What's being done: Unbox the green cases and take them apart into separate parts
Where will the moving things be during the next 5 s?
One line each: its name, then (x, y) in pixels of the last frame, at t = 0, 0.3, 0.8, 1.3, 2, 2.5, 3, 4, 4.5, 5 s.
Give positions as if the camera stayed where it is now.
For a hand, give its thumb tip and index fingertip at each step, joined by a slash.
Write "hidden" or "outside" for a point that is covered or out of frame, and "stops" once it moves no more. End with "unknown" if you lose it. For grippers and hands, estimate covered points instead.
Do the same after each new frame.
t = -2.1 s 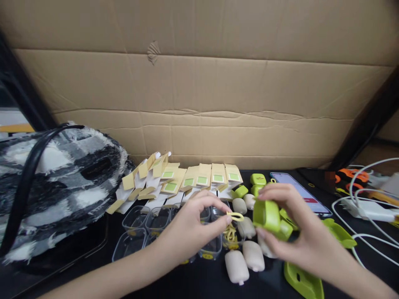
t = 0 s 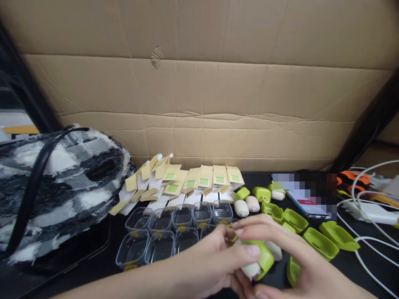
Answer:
green case shell: (261, 257) (253, 257) (252, 258) (262, 269) (286, 223) (315, 188) (316, 194) (252, 262) (246, 265) (249, 269)
white rounded insert: (251, 266) (239, 261) (249, 276) (255, 285) (236, 232) (259, 177) (255, 179) (247, 185) stops
yellow loop strap: hidden hidden hidden hidden hidden hidden (278, 181) (255, 253) (251, 263) (253, 269)
left hand: (264, 249)/(250, 241) (272, 280)/(248, 238) outside/(264, 265) outside/(259, 277) (252, 252)/(239, 221) (265, 180)/(263, 173) unknown
right hand: (254, 279)/(241, 235) (248, 286)/(236, 248) outside/(236, 268) outside/(239, 271) (273, 225)/(260, 205) (291, 184)/(285, 169) (287, 189)/(279, 174) (257, 270)/(256, 245) (258, 268)/(250, 278) (263, 277)/(247, 271)

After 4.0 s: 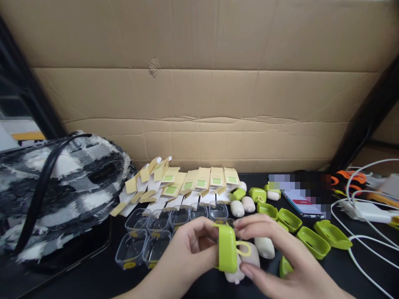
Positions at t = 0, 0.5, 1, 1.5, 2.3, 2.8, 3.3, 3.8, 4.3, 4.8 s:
green case shell: (227, 248) (226, 252) (229, 255) (305, 201) (250, 181) stops
yellow loop strap: (244, 248) (241, 259) (242, 264) (240, 222) hidden hidden hidden hidden hidden hidden
green case shell: (257, 194) (257, 194) (257, 194) (257, 194) (257, 194) (256, 194) (258, 191) (249, 217) (254, 225) (244, 246)
pale pink rounded insert: hidden hidden hidden hidden hidden hidden hidden hidden (240, 225) (237, 234)
yellow loop strap: (261, 199) (261, 199) (261, 199) (261, 199) (261, 199) (259, 208) (258, 217) (257, 228) (251, 235) (255, 245)
left hand: (237, 250)/(227, 242) (242, 265)/(231, 252) (241, 266)/(235, 258) (235, 223)/(233, 223) (227, 246)/(230, 229) (224, 236)/(229, 224) (224, 235)/(234, 220) (237, 227)/(230, 207) (240, 231)/(235, 211) (260, 267)/(262, 259)
right hand: (247, 265)/(243, 240) (248, 263)/(239, 272) (250, 271)/(238, 267) (278, 215)/(279, 194) (248, 179)/(246, 176) (256, 192)/(255, 187) (254, 188)/(254, 184) (246, 198)/(245, 200) (250, 245)/(243, 222) (251, 253)/(233, 244)

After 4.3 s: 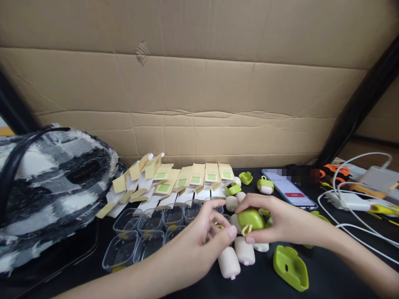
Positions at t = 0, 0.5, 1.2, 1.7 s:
green case shell: (251, 221) (241, 245) (241, 246) (238, 260)
pale pink rounded insert: (236, 222) (233, 231) (227, 249) (225, 267)
yellow loop strap: (247, 230) (251, 241) hidden hidden
left hand: (236, 228)/(231, 207) (259, 266)/(259, 256) (267, 279)/(251, 243) unknown
right hand: (246, 242)/(238, 218) (249, 252)/(230, 243) (239, 277)/(228, 245) (246, 294)/(221, 243)

